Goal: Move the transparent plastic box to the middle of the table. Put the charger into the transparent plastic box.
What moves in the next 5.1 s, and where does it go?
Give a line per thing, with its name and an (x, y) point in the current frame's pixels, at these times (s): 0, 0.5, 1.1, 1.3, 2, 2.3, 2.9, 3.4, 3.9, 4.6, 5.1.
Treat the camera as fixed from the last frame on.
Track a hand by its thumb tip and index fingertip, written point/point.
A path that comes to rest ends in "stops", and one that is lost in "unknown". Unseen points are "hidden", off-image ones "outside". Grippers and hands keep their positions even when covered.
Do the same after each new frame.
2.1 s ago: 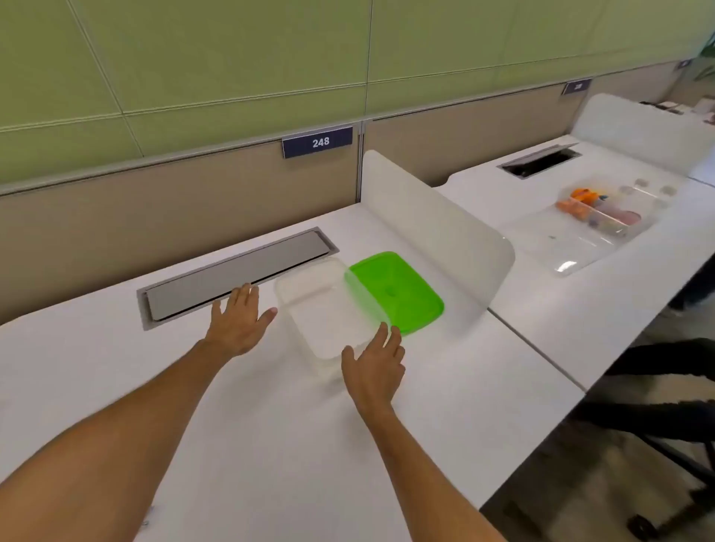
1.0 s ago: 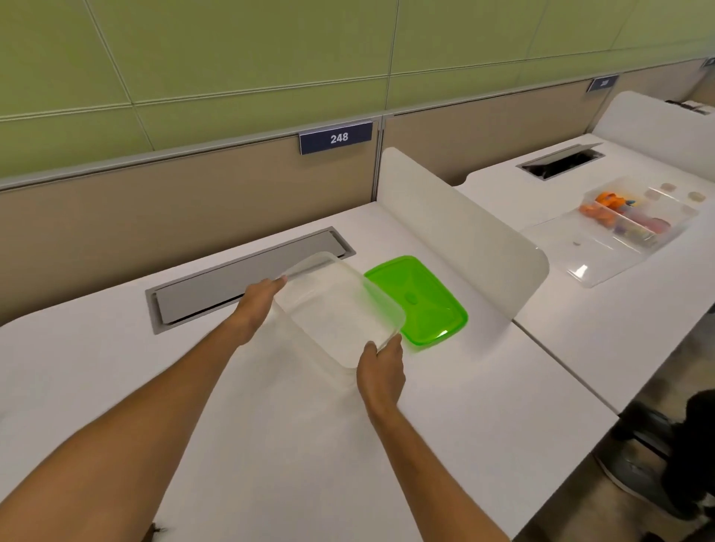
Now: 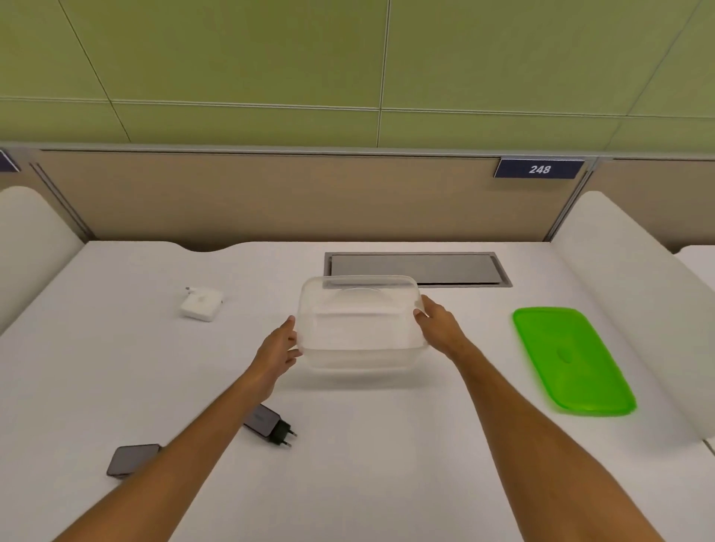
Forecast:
transparent plastic box: (361, 323) (356, 328) (372, 332) stops
grey and black charger: (268, 425) (268, 425) (268, 425) (268, 425) (268, 425) (253, 420) (254, 418) (268, 369) (355, 300) (378, 324) (374, 329)
left hand: (290, 319)/(301, 336) (288, 327)/(299, 337) (304, 331)/(313, 341) (294, 337)/(301, 345) (225, 410)/(225, 390) (231, 396)/(226, 372) (247, 368)/(235, 344) stops
right hand: (417, 309)/(415, 299) (412, 313)/(409, 302) (425, 318)/(424, 314) (422, 307)/(432, 297) (265, 400)/(270, 376) (249, 439)/(267, 408) (260, 429)/(272, 416) (270, 380)/(283, 373) (355, 311)/(368, 314) (383, 335)/(393, 329) (340, 289)/(349, 289)

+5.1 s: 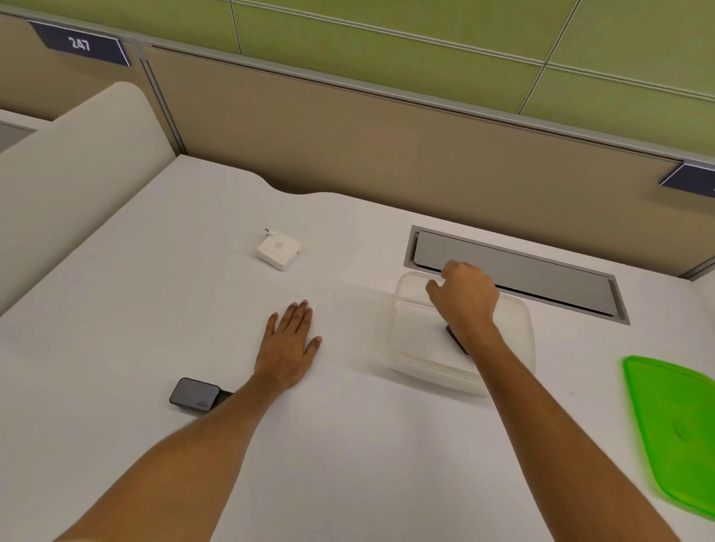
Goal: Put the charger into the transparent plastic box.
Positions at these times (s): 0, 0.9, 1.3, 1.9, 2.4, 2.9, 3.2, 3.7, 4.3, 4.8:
white square charger: (278, 249) (278, 249) (274, 247) (274, 245) (325, 233) (411, 272) (437, 321) (423, 335) stops
right hand: (436, 281)/(446, 283) (275, 272)/(298, 245) (267, 266)/(291, 239) (273, 262)/(291, 234) (321, 255)/(342, 225) (408, 298)/(428, 274) (434, 346)/(452, 314) (426, 358)/(432, 315) (421, 319)/(427, 288) (340, 397)/(343, 367)

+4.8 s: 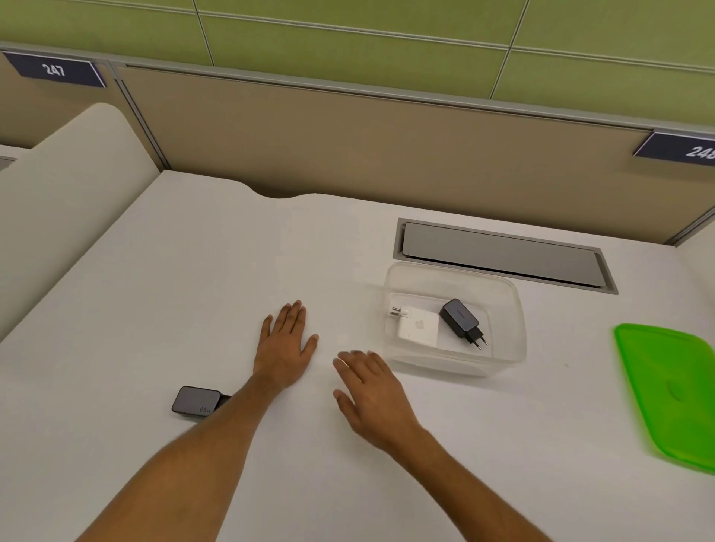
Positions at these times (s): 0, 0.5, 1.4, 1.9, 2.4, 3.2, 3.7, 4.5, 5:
grey and black charger: (200, 402) (200, 402) (217, 405) (230, 383) (406, 302) (436, 301) (435, 302) (429, 304) (429, 304)
left hand: (311, 335)/(299, 306) (311, 335)/(298, 307) (228, 412)/(222, 372) (226, 396)/(232, 370) (400, 321)/(403, 290) (416, 302)/(425, 296) (413, 303)/(423, 299) (492, 369)/(502, 340) (538, 474)/(564, 470)
right hand: (338, 390)/(339, 361) (346, 405)/(356, 372) (348, 402)/(354, 367) (348, 402)/(355, 366) (349, 403)/(355, 374) (347, 399)/(354, 369) (347, 402)/(353, 374) (413, 420)/(411, 391) (617, 451)/(633, 424)

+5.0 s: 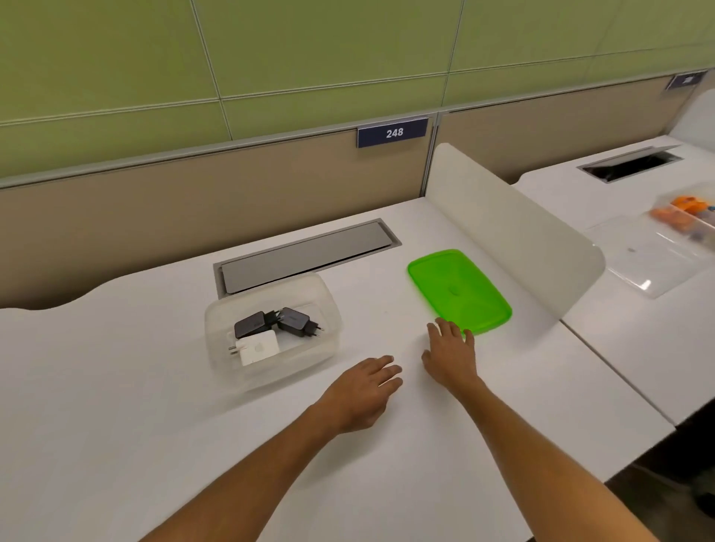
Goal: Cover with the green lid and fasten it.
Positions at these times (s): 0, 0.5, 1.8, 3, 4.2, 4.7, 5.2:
green plastic lid: (458, 291) (458, 290) (300, 257) (275, 320) (279, 324) stops
left hand: (381, 402)/(394, 387) (385, 375)/(400, 360) (235, 273)/(223, 256) (203, 344)/(204, 336) (207, 301)/(214, 302) (207, 305)/(212, 302) (212, 297)/(217, 306)
right hand: (431, 351)/(432, 327) (462, 338)/(463, 334) (355, 188)/(351, 195) (308, 265)/(308, 272) (313, 266)/(318, 278) (309, 264)/(314, 286) (308, 265)/(314, 280)

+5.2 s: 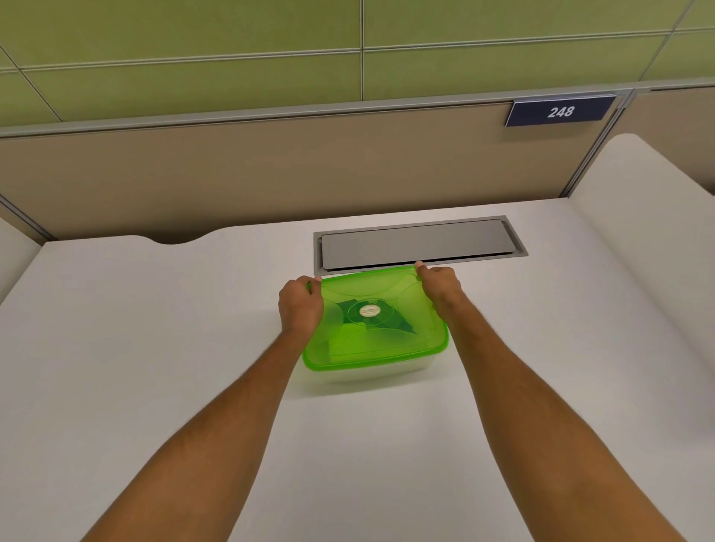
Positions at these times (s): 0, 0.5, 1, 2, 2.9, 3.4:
left hand: (312, 276)/(315, 285) (313, 276)/(315, 283) (313, 276)/(314, 287) (318, 276)/(317, 286) (313, 325)/(302, 352) (312, 327)/(302, 353)
right hand: (418, 262)/(419, 279) (413, 261)/(426, 271) (417, 256)/(424, 265) (421, 258)/(434, 282) (437, 315)/(451, 352) (437, 312)/(449, 345)

